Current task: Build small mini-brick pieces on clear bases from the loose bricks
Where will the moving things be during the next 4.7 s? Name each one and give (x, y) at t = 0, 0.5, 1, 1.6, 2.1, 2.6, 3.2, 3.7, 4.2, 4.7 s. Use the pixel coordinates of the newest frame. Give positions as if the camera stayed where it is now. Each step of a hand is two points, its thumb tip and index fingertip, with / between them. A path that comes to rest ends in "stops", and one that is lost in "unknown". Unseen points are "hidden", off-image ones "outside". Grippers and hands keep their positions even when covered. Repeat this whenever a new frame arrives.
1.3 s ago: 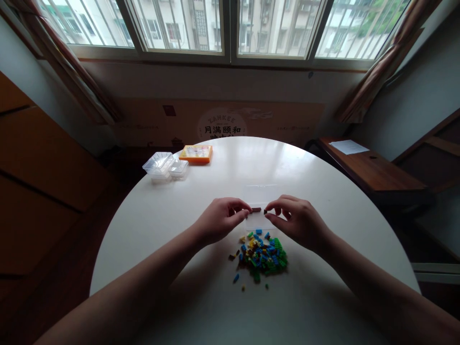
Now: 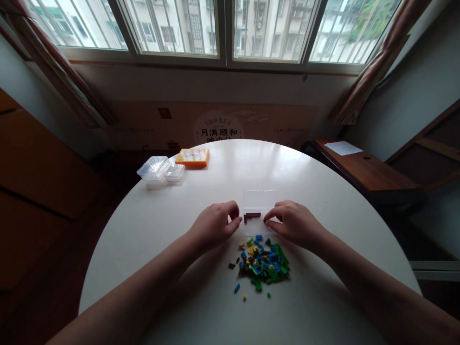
small brown brick: (265, 222) (264, 224) (262, 224) (249, 222) stops
left hand: (241, 221)/(237, 221) (243, 224)/(240, 228) (244, 226)/(241, 229) (246, 237)/(239, 231) (245, 234)/(237, 233) (245, 234)/(235, 236) (239, 254)/(243, 258) (240, 259)/(245, 257) (240, 258)/(244, 255) (246, 232)/(250, 229)
right hand: (268, 222)/(264, 224) (268, 222)/(264, 225) (266, 223)/(261, 226) (257, 229)/(247, 227) (255, 229)/(245, 225) (279, 210)/(267, 207) (273, 251)/(264, 255) (263, 254)/(257, 254) (263, 252)/(261, 256) (270, 216)/(267, 218)

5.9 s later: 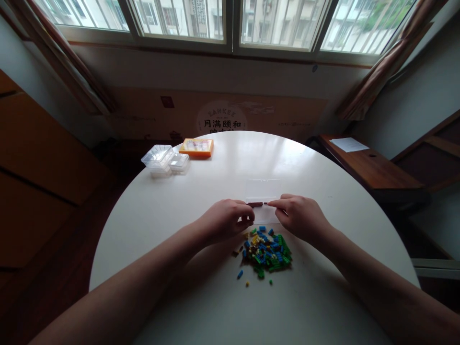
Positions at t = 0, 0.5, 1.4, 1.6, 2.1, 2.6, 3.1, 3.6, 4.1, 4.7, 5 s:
tiny brown brick: hidden hidden hidden hidden hidden (273, 221) (264, 212) stops
left hand: (248, 223)/(252, 225) (249, 222)/(253, 225) (243, 235)/(244, 237) (242, 234)/(243, 237) (241, 235)/(242, 236) (242, 231)/(244, 233) (250, 223)/(252, 221) (251, 222)/(252, 224) stops
right hand: (278, 208)/(267, 206) (277, 208)/(265, 205) (283, 233)/(276, 239) (284, 232)/(277, 237) (278, 231)/(276, 235) (275, 222)/(273, 225) (266, 211)/(263, 213) (272, 208)/(267, 209) (273, 212)/(266, 214) stops

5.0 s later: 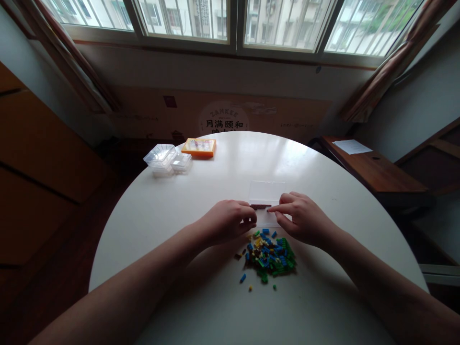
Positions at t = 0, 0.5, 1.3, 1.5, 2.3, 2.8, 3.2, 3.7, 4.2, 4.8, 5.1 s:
left hand: (252, 224)/(254, 227) (251, 225)/(254, 227) (251, 224)/(254, 226) (251, 224)/(254, 226) (251, 224)/(254, 226) (251, 223)/(254, 226) (251, 224)/(253, 226) (252, 224)/(254, 226) (250, 227)/(239, 227) (240, 259)/(236, 251) (238, 254)/(239, 252)
right hand: (276, 214)/(268, 214) (275, 212)/(266, 211) (275, 211)/(270, 214) (275, 211)/(269, 213) (274, 212)/(266, 213) (277, 208)/(273, 211) (276, 210)/(270, 212) (279, 209)/(271, 210) (293, 244)/(284, 249) (293, 253)/(290, 260) (294, 254)/(291, 262)

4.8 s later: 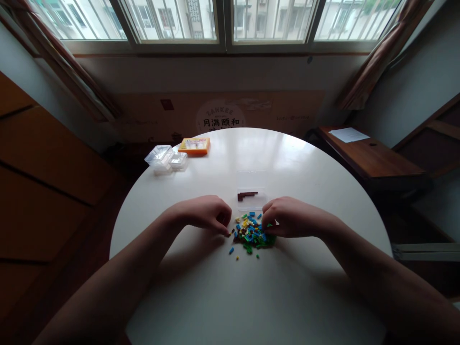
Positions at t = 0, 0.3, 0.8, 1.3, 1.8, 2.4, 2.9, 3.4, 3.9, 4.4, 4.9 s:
left hand: (227, 236)/(224, 230) (226, 233)/(227, 231) (224, 220)/(228, 225) (224, 213)/(228, 217) (224, 210)/(226, 216) (226, 209)/(224, 211) (229, 206)/(226, 208) stops
right hand: (271, 229)/(269, 235) (271, 230)/(270, 236) (272, 230)/(269, 236) (270, 229)/(272, 234) (270, 229)/(271, 233) (268, 223)/(258, 228) (273, 222)/(264, 229) (268, 234)/(250, 237) (269, 232)/(255, 236) (267, 226)/(255, 227) (262, 230)/(244, 231)

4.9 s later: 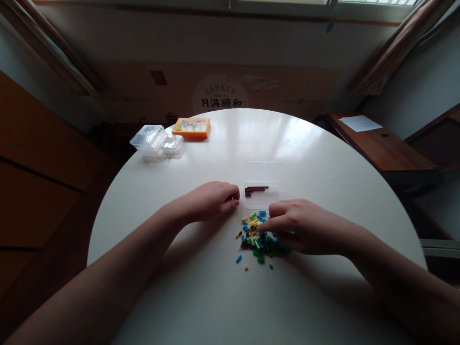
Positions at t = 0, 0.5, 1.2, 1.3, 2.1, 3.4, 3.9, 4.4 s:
left hand: (236, 204)/(234, 206) (238, 203)/(233, 206) (237, 204)/(234, 206) (237, 204)/(234, 206) (237, 204)/(233, 206) (237, 195)/(235, 197) (242, 201)/(241, 202) (242, 201)/(242, 201)
right hand: (276, 235)/(255, 236) (277, 249)/(259, 254) (284, 248)/(274, 258) (285, 243)/(274, 252) (275, 252)/(272, 256) (266, 194)/(265, 195) (266, 196)/(264, 199) (273, 197)/(263, 198)

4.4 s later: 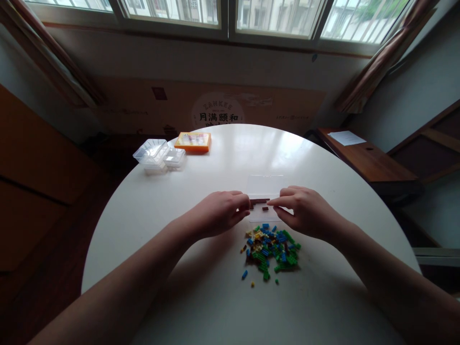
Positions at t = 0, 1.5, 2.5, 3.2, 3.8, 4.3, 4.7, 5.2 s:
left hand: (247, 213)/(247, 214) (251, 220)/(250, 222) (260, 213)/(257, 215) (266, 212)/(265, 211) (250, 210)/(241, 213) (251, 213)/(244, 215) stops
right hand: (276, 209)/(267, 210) (285, 205)/(274, 201) (285, 208)/(276, 205) (275, 214)/(269, 212) (274, 204)/(270, 206) (280, 207)/(268, 207) (279, 206)/(268, 205) (280, 205)/(268, 202)

